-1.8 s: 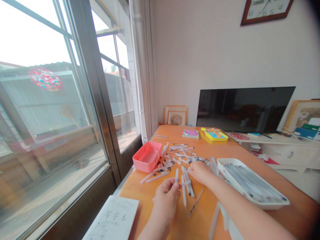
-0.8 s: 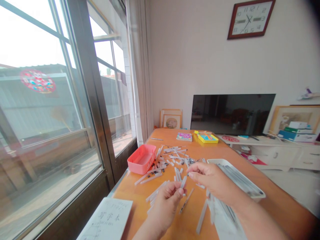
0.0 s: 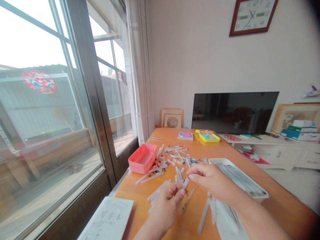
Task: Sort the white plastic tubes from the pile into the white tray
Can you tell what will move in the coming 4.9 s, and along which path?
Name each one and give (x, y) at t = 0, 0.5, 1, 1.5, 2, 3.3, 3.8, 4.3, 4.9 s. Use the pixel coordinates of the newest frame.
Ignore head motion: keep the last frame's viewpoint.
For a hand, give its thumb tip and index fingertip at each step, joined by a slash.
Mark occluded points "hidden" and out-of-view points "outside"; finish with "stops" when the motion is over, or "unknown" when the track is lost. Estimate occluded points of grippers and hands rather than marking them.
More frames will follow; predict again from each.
translucent white pen tube: (185, 185) (185, 185) (186, 187) (186, 186) (186, 187) (183, 183) (183, 185) (170, 182) (162, 181)
left hand: (188, 190)/(190, 194) (187, 191)/(190, 192) (188, 192)/(190, 196) (187, 192)/(190, 194) (188, 192)/(189, 195) (184, 189)/(188, 193) (186, 189)/(189, 193) (175, 179)/(174, 181) (165, 175)/(164, 177)
right hand: (191, 175)/(188, 179) (191, 176)/(188, 180) (189, 176)/(197, 185) (187, 175)/(196, 185) (187, 174)/(197, 185) (186, 171)/(185, 177) (185, 171)/(186, 179) (194, 163)/(193, 168) (186, 171)/(181, 172)

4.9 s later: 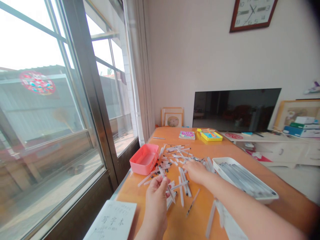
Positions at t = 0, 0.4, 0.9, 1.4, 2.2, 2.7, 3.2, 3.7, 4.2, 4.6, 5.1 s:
translucent white pen tube: (166, 183) (167, 184) (173, 188) (178, 192) (182, 192) (183, 192) (183, 192) (182, 186) (188, 186) (194, 185) (228, 178)
left hand: (169, 177)/(168, 179) (168, 176)/(167, 180) (170, 176)/(167, 181) (174, 178)/(171, 182) (181, 181)/(178, 186) (182, 183)/(179, 189) (183, 183)/(180, 189) (173, 178)/(172, 183) (178, 181)/(173, 178) (180, 183)/(176, 180) (179, 181)/(174, 178)
right hand: (190, 172)/(184, 172) (192, 172)/(190, 173) (190, 205)/(190, 214) (189, 206)/(189, 213) (193, 204)/(192, 213) (194, 203)/(195, 213) (195, 203)/(194, 211) (201, 196)/(198, 196) (206, 193)/(204, 194) (210, 187)/(207, 186) (227, 181)/(224, 180)

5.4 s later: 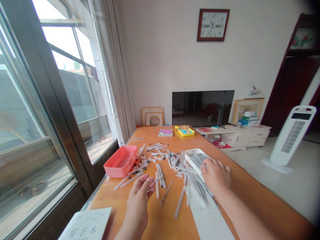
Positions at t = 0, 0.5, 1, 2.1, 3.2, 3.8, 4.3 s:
left hand: (151, 177)/(149, 177) (150, 177)/(148, 177) (150, 177)/(147, 178) (137, 180)/(135, 177) (139, 179)/(138, 178) (159, 189)/(164, 183) unknown
right hand: (204, 166)/(204, 165) (204, 166)/(205, 168) (205, 165)/(205, 168) (170, 174)/(168, 176) (170, 164)/(170, 164) (166, 183)/(167, 186) (165, 159)/(167, 159)

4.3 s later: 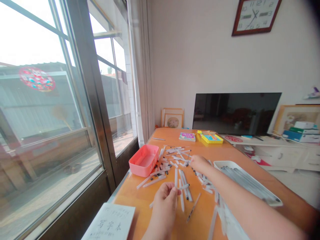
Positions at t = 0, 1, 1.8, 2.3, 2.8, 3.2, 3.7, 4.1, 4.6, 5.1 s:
translucent white pen tube: hidden (176, 186) (183, 188) (198, 194) (200, 196) (199, 197) (186, 192) (183, 192) (181, 190) (185, 191)
thin pen ink refill: hidden hidden (197, 204) (223, 162) (212, 169) (202, 185) hidden hidden hidden hidden

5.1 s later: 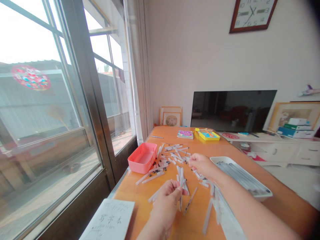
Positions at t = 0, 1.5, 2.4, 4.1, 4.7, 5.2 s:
translucent white pen tube: (182, 185) (192, 187) (192, 188) (190, 193) (188, 194) (189, 196)
left hand: (183, 186)/(182, 190) (195, 194)/(190, 195) (193, 195)/(190, 196) unknown
right hand: (191, 162)/(189, 163) (196, 171)/(196, 174) (193, 170)/(201, 177) (189, 171)/(191, 180) (189, 172)/(191, 180) (187, 173)/(191, 183)

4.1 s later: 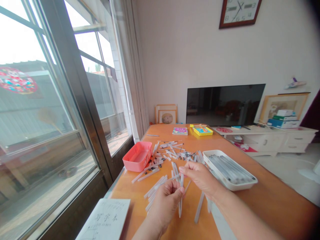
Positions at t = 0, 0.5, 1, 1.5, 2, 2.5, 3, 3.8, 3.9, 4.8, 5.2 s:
translucent white pen tube: (182, 187) (180, 188) (181, 190) (169, 186) (157, 181) (157, 180) (159, 178) (167, 181) (167, 180) stops
right hand: (180, 166)/(183, 175) (181, 167)/(182, 174) (178, 169)/(183, 178) (180, 163)/(181, 170) (172, 159)/(173, 160) (170, 159)/(172, 158) (184, 186)/(183, 188) (180, 190)/(177, 191) (180, 189)/(177, 191) (184, 188)/(182, 193) (184, 187)/(182, 191)

